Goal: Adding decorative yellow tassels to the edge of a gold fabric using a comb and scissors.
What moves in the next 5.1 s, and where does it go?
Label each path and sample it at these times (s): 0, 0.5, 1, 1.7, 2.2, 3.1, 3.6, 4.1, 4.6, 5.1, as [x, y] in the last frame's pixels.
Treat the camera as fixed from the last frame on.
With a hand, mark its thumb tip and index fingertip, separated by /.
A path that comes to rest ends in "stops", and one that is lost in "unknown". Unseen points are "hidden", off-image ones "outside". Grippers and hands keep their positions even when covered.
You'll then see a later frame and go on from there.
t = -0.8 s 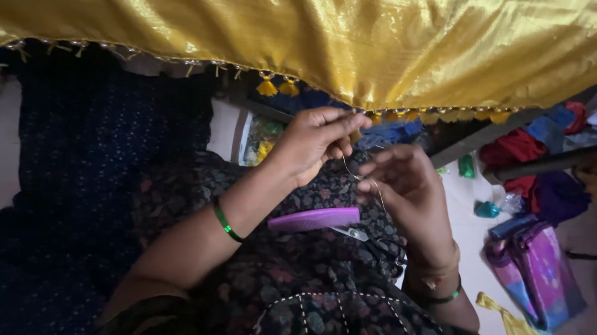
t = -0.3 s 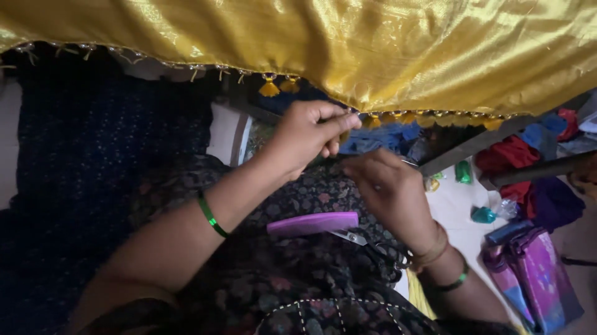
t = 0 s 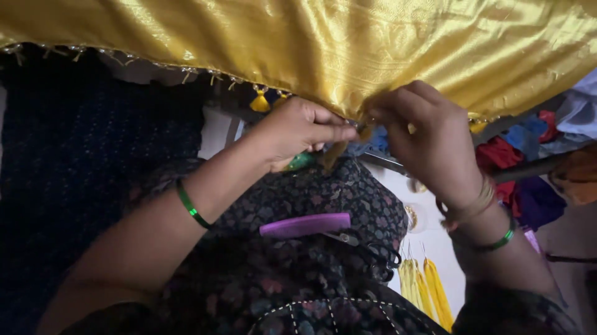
yellow thread tassel: [334, 154] [333, 120] [327, 123] [325, 142] [324, 154] [328, 129] [334, 137] [337, 141] [342, 131] [345, 128]
thin gold thread: [362, 126] [358, 116] [353, 107] hidden hidden [350, 119] [342, 127] [336, 125] [343, 127] hidden
left hand: [350, 131]/[352, 135] [338, 126]/[345, 116] [337, 123]/[338, 120] [337, 130]/[336, 121] [338, 133]/[340, 131] [337, 131]/[339, 126] [338, 143]/[328, 137] [329, 134]/[323, 126] [343, 140]/[337, 137] [342, 139]/[342, 133]
right hand: [384, 116]/[374, 109] [341, 107]/[329, 91] [367, 96]/[364, 85] [345, 122]/[332, 108] [346, 133]/[351, 122] [358, 110]/[355, 96] [349, 127]/[344, 130] [347, 128]/[345, 131] [350, 130]/[357, 128] [361, 131]/[359, 116]

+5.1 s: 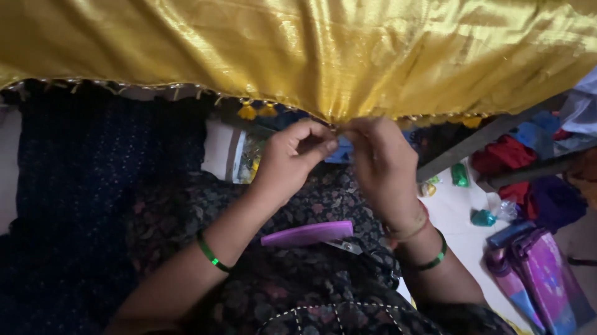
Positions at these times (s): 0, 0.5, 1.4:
yellow thread tassel: [335, 135] [331, 141] [336, 156]
right hand: [351, 138]/[346, 123] [341, 143]/[338, 130] [346, 145]/[349, 143]

